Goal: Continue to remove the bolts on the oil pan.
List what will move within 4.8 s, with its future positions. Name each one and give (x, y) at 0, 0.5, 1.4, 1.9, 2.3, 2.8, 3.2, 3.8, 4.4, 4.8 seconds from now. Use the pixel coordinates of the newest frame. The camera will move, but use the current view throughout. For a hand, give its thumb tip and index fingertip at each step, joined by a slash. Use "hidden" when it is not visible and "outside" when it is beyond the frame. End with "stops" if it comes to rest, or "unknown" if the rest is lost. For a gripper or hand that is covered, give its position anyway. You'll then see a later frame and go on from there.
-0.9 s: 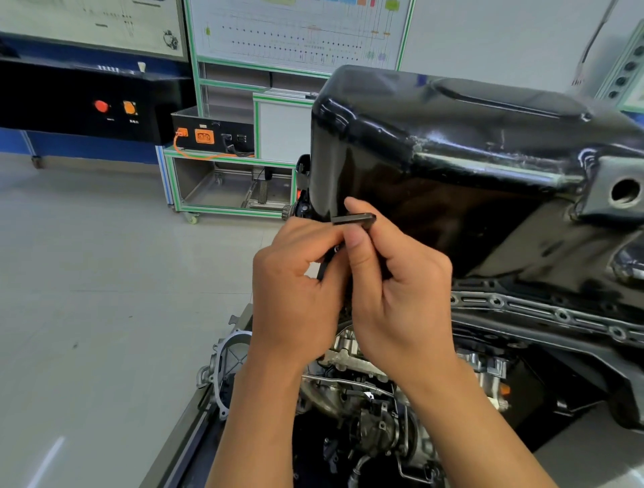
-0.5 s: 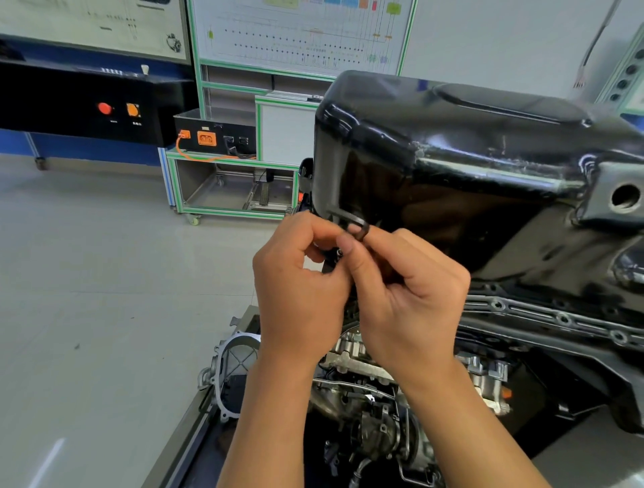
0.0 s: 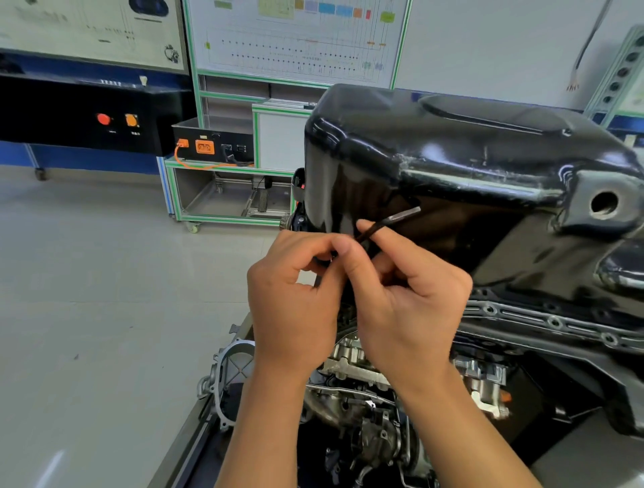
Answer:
black L-shaped hex key: (370, 231) (352, 230) (357, 241) (359, 234) (339, 222) (338, 234) (336, 250) (341, 254) (360, 246) (365, 240)
left hand: (349, 243)/(359, 233) (342, 241)/(357, 240) (350, 240)/(348, 243) (340, 237)/(339, 245) (338, 242)/(354, 243) (341, 241)/(356, 236) (333, 250)/(337, 261) (332, 253)/(340, 258) (347, 252)/(355, 246) (336, 259)/(350, 248)
right hand: (351, 235)/(357, 238) (344, 238)/(332, 221) (348, 233)/(347, 232) (343, 234)/(344, 219) (340, 237)/(332, 220) (343, 234)/(334, 229) (336, 243)/(336, 233) (339, 246)/(337, 234) (344, 240)/(336, 239) (350, 236)/(343, 246)

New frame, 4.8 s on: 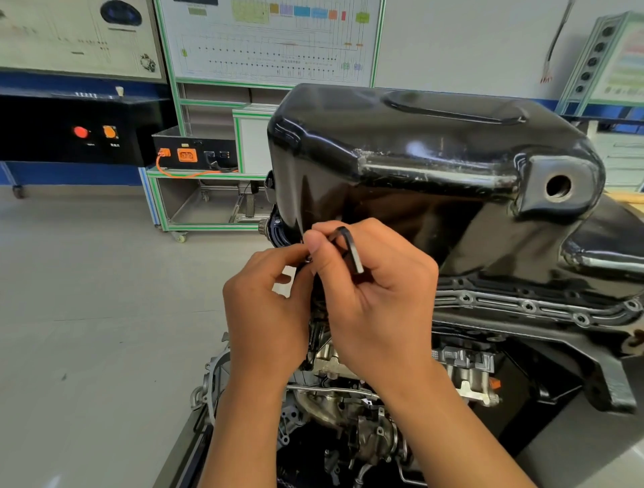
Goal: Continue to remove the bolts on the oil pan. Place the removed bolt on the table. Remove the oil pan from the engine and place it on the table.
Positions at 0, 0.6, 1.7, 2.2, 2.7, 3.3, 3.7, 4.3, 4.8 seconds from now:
black L-shaped hex key: (336, 236) (615, 294) hidden hidden hidden hidden hidden hidden hidden
black oil pan: (451, 204) (451, 204) (451, 204) (451, 204) (451, 204) (457, 198) outside hidden hidden
left hand: (312, 257)/(324, 246) (450, 289)/(449, 252) outside unknown
right hand: (320, 233)/(314, 243) outside/(601, 269) unknown

